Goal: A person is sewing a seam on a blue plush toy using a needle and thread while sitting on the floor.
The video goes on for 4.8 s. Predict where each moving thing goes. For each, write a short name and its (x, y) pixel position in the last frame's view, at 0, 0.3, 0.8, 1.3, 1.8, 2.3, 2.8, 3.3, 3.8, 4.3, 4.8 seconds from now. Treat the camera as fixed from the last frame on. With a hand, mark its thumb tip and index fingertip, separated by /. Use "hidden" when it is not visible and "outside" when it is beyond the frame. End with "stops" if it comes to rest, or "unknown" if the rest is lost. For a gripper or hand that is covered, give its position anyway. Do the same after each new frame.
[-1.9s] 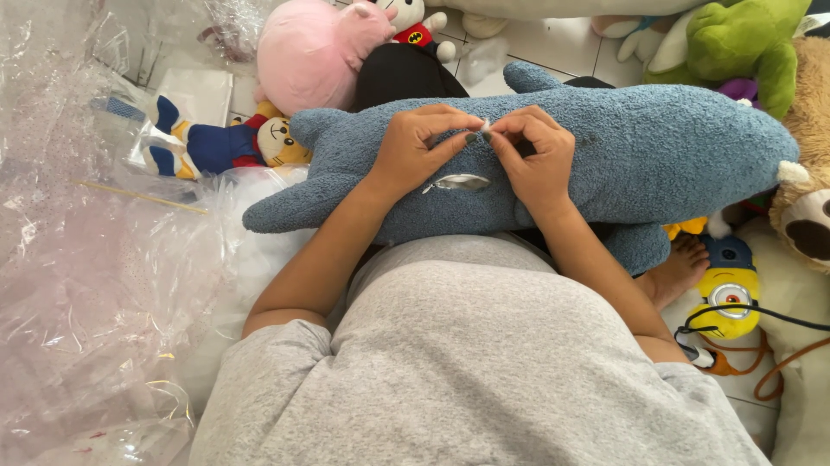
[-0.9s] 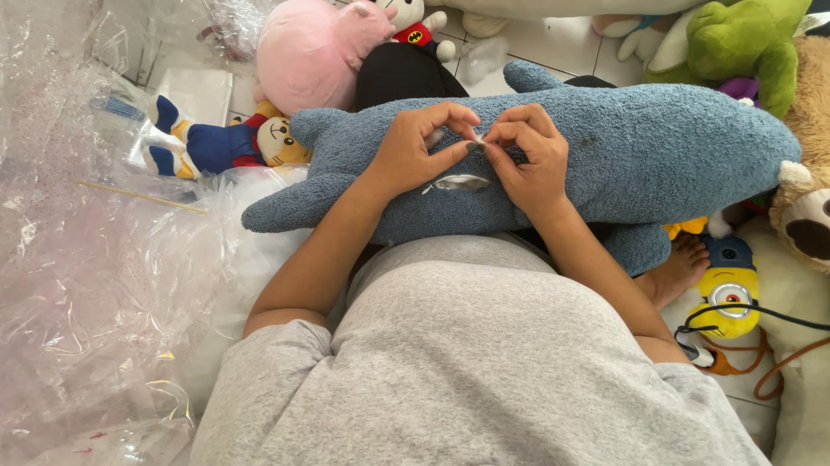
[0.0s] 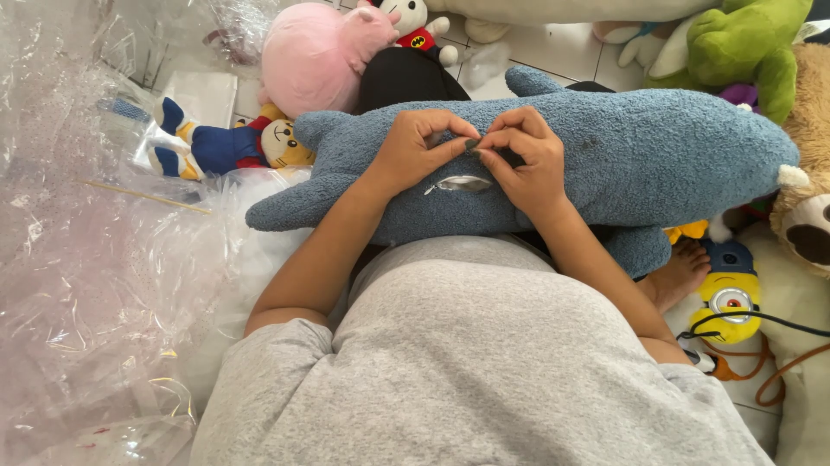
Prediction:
small white tuft of thread fibers: (475, 148) (475, 151) (480, 146) (480, 141) (479, 141) (477, 144) (481, 150) (467, 182) hidden hidden hidden
left hand: (473, 143)/(479, 135) (474, 147)/(478, 127) (476, 149)/(482, 125) (481, 153)/(486, 147) (481, 153)/(484, 146) (477, 150)/(480, 140) (479, 150)/(479, 150) (425, 127)/(437, 127) (459, 125)/(473, 128) (473, 158)/(484, 112) (487, 167)/(486, 102)
right hand: (476, 144)/(482, 145) (475, 148)/(482, 149) (483, 142)/(486, 145) (484, 141)/(488, 144) (484, 143)/(486, 145) (483, 146)/(486, 149) (484, 152)/(486, 149) (471, 183)/(477, 180) (469, 177)/(485, 140) (473, 169)/(477, 156) (471, 168)/(479, 150)

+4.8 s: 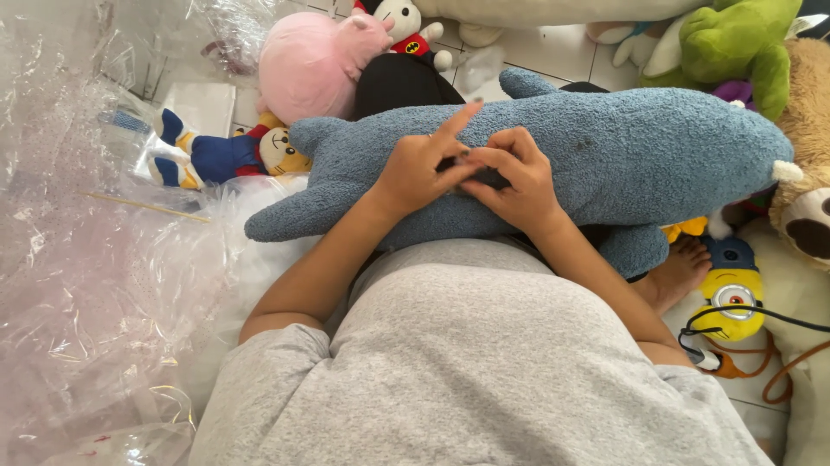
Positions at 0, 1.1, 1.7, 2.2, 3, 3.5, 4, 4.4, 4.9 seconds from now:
small white tuft of thread fibers: hidden (489, 152) (496, 153) (487, 149) (480, 156) (470, 166) (480, 154) (487, 149) (478, 157)
left hand: (478, 169)/(476, 105) (465, 147)/(473, 144) (453, 140)/(462, 161) (472, 161)/(481, 143) (475, 158)/(476, 153) (472, 153)/(475, 144) (475, 157)/(479, 152) stops
right hand: (463, 170)/(470, 152) (495, 146)/(496, 148) (497, 146)/(494, 149) (491, 148)/(509, 122) (481, 156)/(484, 153) (468, 165)/(472, 166) (482, 152)/(482, 152) (491, 152)/(492, 153) (480, 155)/(484, 156)

